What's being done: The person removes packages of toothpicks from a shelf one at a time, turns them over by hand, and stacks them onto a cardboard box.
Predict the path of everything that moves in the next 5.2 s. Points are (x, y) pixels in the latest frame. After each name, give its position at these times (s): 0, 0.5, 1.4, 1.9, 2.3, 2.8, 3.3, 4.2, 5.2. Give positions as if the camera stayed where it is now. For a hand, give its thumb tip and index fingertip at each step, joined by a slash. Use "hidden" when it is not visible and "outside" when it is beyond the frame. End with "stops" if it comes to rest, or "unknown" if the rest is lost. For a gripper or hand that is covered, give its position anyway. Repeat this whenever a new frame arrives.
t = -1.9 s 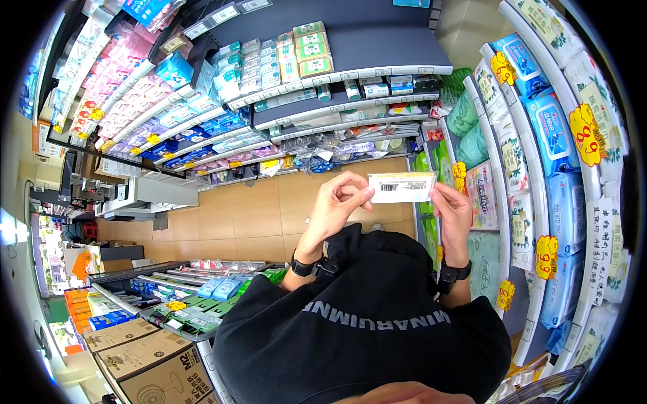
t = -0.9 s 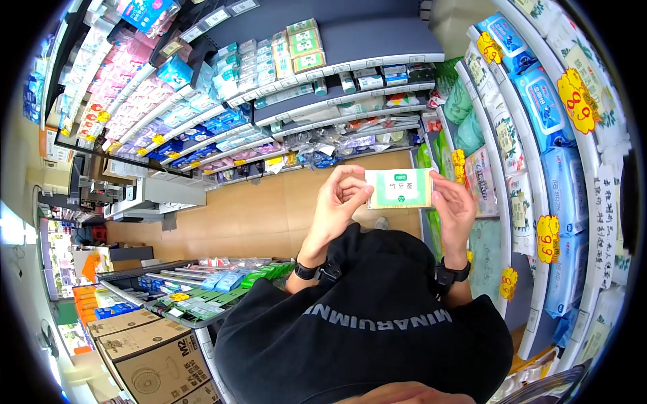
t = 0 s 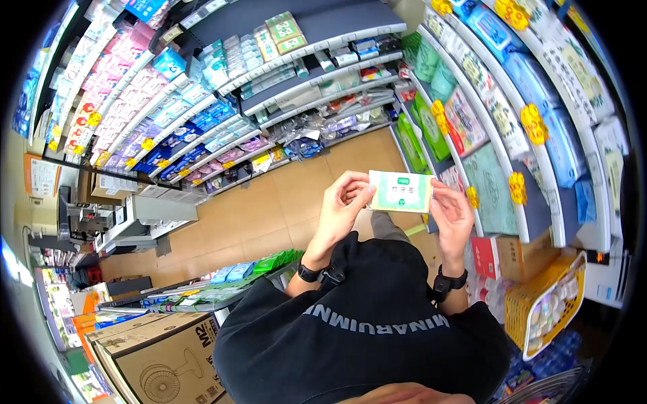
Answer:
green and white toothpick packet: (400, 192) (449, 262) (517, 278) (526, 252) (534, 255) (542, 241) stops
left hand: (374, 189)/(372, 182) (435, 261)/(439, 246) (521, 274)/(519, 274) (530, 249)/(528, 250) (532, 265)/(538, 252) (538, 263)/(545, 246) (542, 266)/(548, 242) (542, 269)/(551, 243) (533, 271)/(536, 253)
right hand: (433, 203)/(436, 189) (467, 286)/(476, 279) (522, 312)/(530, 307) (536, 320)/(543, 312) (540, 318)/(546, 310) (540, 315)/(545, 308) (540, 315)/(546, 308) (541, 316)/(546, 309) (532, 286)/(539, 270)

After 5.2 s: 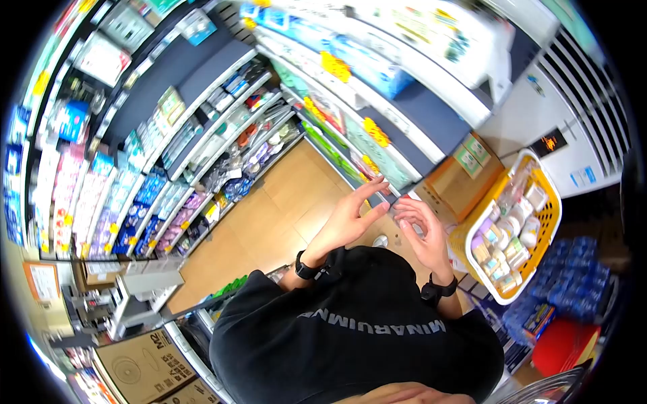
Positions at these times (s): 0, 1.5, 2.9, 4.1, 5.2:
left hand: (385, 206)/(387, 184) (172, 169)/(172, 163) (166, 121)/(163, 126) (173, 114)/(169, 119) (161, 127)/(161, 125)
right hand: (402, 223)/(402, 201) (198, 148)/(195, 142) (181, 106)/(180, 99) (178, 107)/(181, 104) (176, 105)/(176, 101)

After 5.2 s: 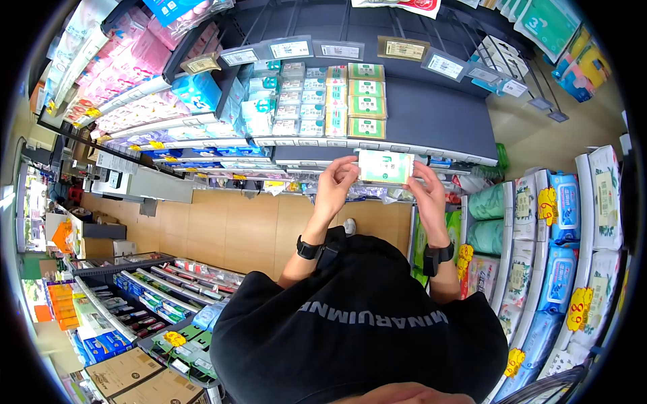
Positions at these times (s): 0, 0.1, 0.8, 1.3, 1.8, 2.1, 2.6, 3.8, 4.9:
green and white toothpick packet: (385, 167) (389, 176) (415, 266) (430, 298) (423, 300) (420, 303) (410, 309) (418, 300) (411, 303)
left hand: (356, 170)/(356, 159) (360, 181)/(359, 169) (383, 266)/(386, 259) (400, 296)/(403, 290) (395, 301)/(398, 296) (403, 310)/(410, 290) (411, 320)/(412, 284) (392, 303)/(397, 280) (388, 291)/(385, 296)
right hand: (411, 179)/(412, 163) (414, 188)/(415, 172) (440, 278)/(443, 264) (452, 309)/(461, 294) (445, 310)/(454, 297) (432, 311)/(442, 295) (412, 321)/(419, 302) (438, 312)/(447, 295) (432, 318)/(440, 301)

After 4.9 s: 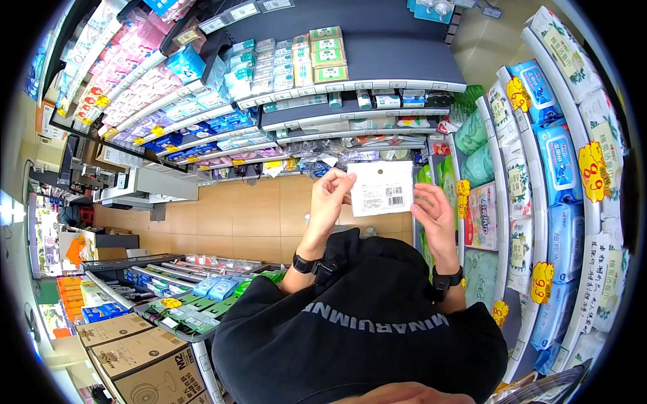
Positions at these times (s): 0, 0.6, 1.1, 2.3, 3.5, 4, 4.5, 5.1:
green and white toothpick packet: (382, 190) (380, 191) (379, 192) (383, 244) (390, 194) (391, 195) (395, 197) (386, 209)
left hand: (352, 176)/(352, 185) (349, 177)/(347, 185) (348, 180)/(344, 191) (385, 219)/(385, 224) (363, 198)/(361, 193) (364, 199)/(361, 193) (365, 201)/(365, 193) (361, 210)/(362, 199)
right hand: (413, 208)/(417, 187) (410, 210)/(415, 187) (410, 211)/(414, 189) (405, 217)/(403, 200) (419, 203)/(419, 191) (421, 202)/(421, 191) (424, 205)/(425, 196) (416, 214)/(417, 204)

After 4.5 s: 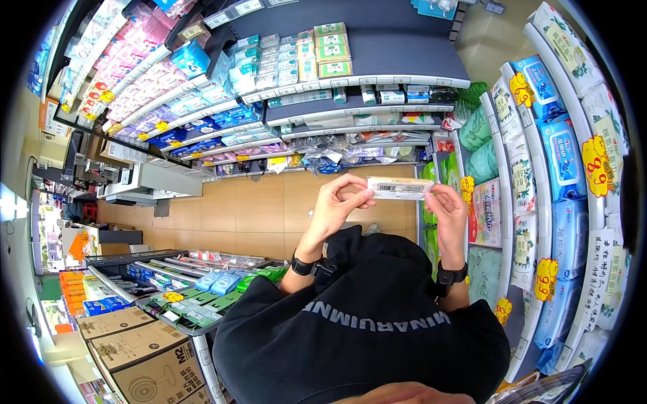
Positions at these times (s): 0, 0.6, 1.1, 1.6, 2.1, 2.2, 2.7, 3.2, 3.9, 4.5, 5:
green and white toothpick packet: (399, 189) (390, 202) (384, 223) (359, 291) (359, 359) (370, 370) (429, 403) (472, 394) (501, 370) (506, 367) (505, 365)
left hand: (369, 193)/(369, 185) (365, 202)/(366, 191) (361, 216)/(355, 195) (342, 270)/(339, 251) (347, 334)/(350, 317) (359, 343)/(363, 327) (420, 385)/(438, 369) (461, 383)/(480, 367) (493, 359)/(506, 350) (497, 355)/(508, 344) (497, 355)/(507, 340)
right hand: (428, 198)/(429, 189) (420, 207)/(421, 197) (418, 226)/(427, 209) (402, 282)/(404, 274) (392, 354)/(399, 347) (398, 365)/(406, 359) (424, 401)/(434, 396) (456, 395)/(465, 391) (488, 364)/(494, 365) stops

